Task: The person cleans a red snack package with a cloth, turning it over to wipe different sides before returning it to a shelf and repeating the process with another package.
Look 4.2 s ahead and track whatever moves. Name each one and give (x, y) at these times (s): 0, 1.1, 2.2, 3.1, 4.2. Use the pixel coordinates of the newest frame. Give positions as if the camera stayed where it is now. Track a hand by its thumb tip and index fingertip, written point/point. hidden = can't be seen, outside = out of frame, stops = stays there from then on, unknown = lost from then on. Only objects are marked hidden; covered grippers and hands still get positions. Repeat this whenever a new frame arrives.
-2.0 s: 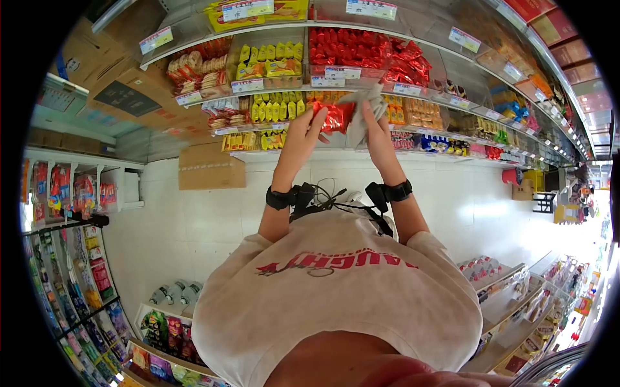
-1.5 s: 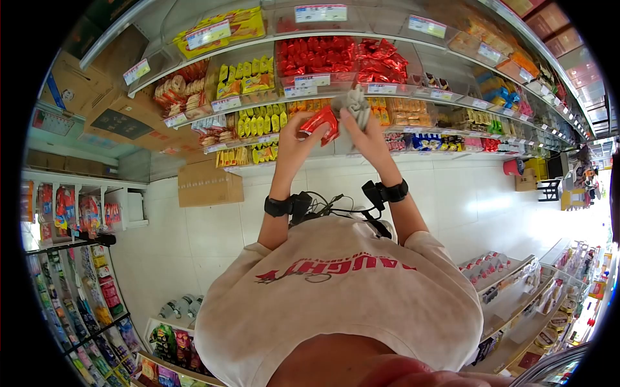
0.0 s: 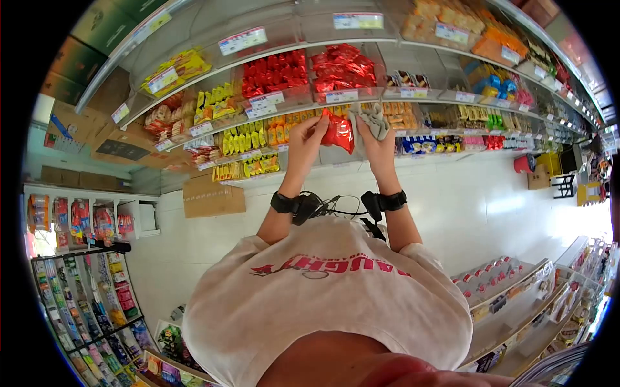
grey cleaning cloth: (372, 123) (350, 88) (362, 68) (296, 64) (286, 80)
red snack package: (337, 131) (335, 100) (340, 68) hidden hidden
left hand: (327, 119)/(331, 124) (329, 86)/(336, 90) (337, 67)/(336, 64) (265, 75)/(267, 72) (294, 54)/(302, 56)
right hand: (356, 122)/(356, 114) (342, 84)/(349, 94) (360, 65)/(359, 65) (296, 66)/(299, 62) (285, 88)/(289, 70)

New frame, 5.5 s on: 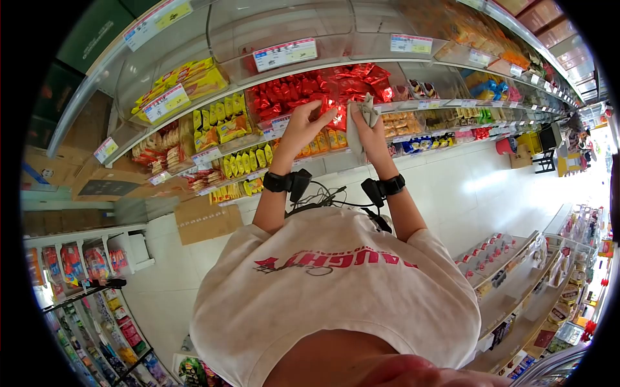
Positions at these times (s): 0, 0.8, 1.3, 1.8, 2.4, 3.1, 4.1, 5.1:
grey cleaning cloth: (361, 119) (408, 123) (414, 120) (416, 121) (406, 118) (405, 124) (405, 117) (394, 120)
red snack package: (334, 113) (377, 122) (385, 126) (393, 108) (385, 122) (386, 124) (391, 116) (382, 115)
left hand: (334, 112)/(327, 116) (381, 123)/(374, 108) (389, 124)/(377, 110) (393, 117)/(384, 98) (388, 120)/(384, 114) (382, 125)/(378, 115) (390, 116)/(385, 109) (397, 113)/(392, 115)
right hand: (353, 108)/(348, 112) (406, 112)/(396, 110) (404, 114)/(400, 111) (410, 117)/(401, 108) (417, 110)/(402, 107) (418, 111)/(407, 110) (406, 119)/(410, 106) (391, 126)/(393, 107)

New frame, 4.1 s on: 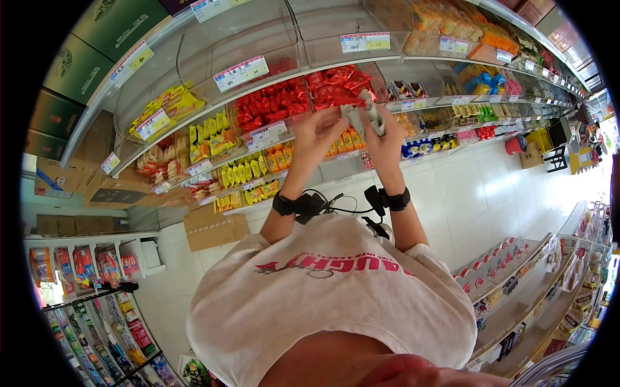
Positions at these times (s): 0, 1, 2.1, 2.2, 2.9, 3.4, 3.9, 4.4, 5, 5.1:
grey cleaning cloth: (364, 117) (349, 122) (377, 129) (375, 134) (391, 140) (385, 144) (371, 135) (357, 137) (360, 118) (352, 124)
red snack package: (347, 118) (336, 119) (351, 126) (352, 124) (356, 134) (358, 141) (339, 141) (310, 143) (335, 117) (340, 108)
left hand: (343, 118)/(340, 112) (347, 114)/(348, 117) (351, 116)/(349, 114) (351, 115)/(346, 108) (380, 128)/(379, 134) (351, 128)/(347, 143) (341, 146)/(339, 138) (305, 150)/(304, 140) (331, 125)/(327, 121) (338, 116)/(334, 111)
right hand: (364, 119)/(369, 105) (347, 128)/(347, 109) (364, 124)/(364, 132) (364, 128)/(365, 133) (390, 140)/(383, 130) (389, 135)/(380, 139) (359, 134)/(360, 127) (357, 128)/(357, 122) (351, 116)/(349, 112) (348, 115)/(345, 114)

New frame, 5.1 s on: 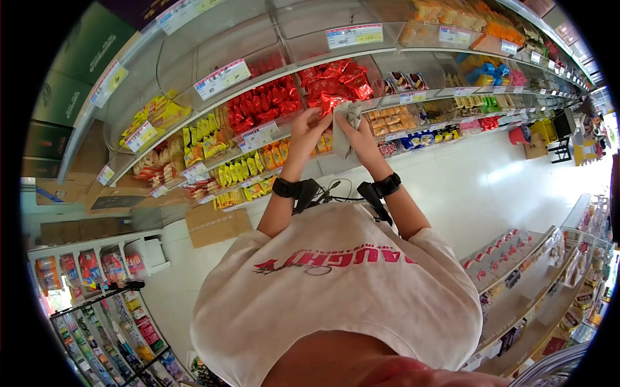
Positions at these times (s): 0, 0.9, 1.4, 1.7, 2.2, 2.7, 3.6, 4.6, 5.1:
grey cleaning cloth: (345, 123) (363, 83) (350, 108) (353, 108) (363, 79) (298, 89) (286, 98) (267, 100) (258, 127)
red snack package: (331, 106) (341, 92) hidden hidden hidden hidden hidden hidden hidden
red snack package: hidden hidden hidden hidden hidden hidden hidden (245, 124) (234, 131)
left hand: (329, 115)/(326, 110) (337, 89)/(336, 86) (333, 84)/(339, 88) (333, 84)/(338, 91) (294, 95)/(302, 96) (254, 91)/(247, 85) (261, 91)/(251, 81) (253, 121)/(244, 113) (241, 128)/(230, 118)
right hand: (340, 114)/(337, 113) (360, 82)/(360, 76) (356, 109)/(348, 93) (358, 111)/(349, 97) (356, 77)/(363, 61) (289, 94)/(295, 78) (283, 102)/(283, 87) (261, 102)/(263, 92) (266, 104)/(251, 107)

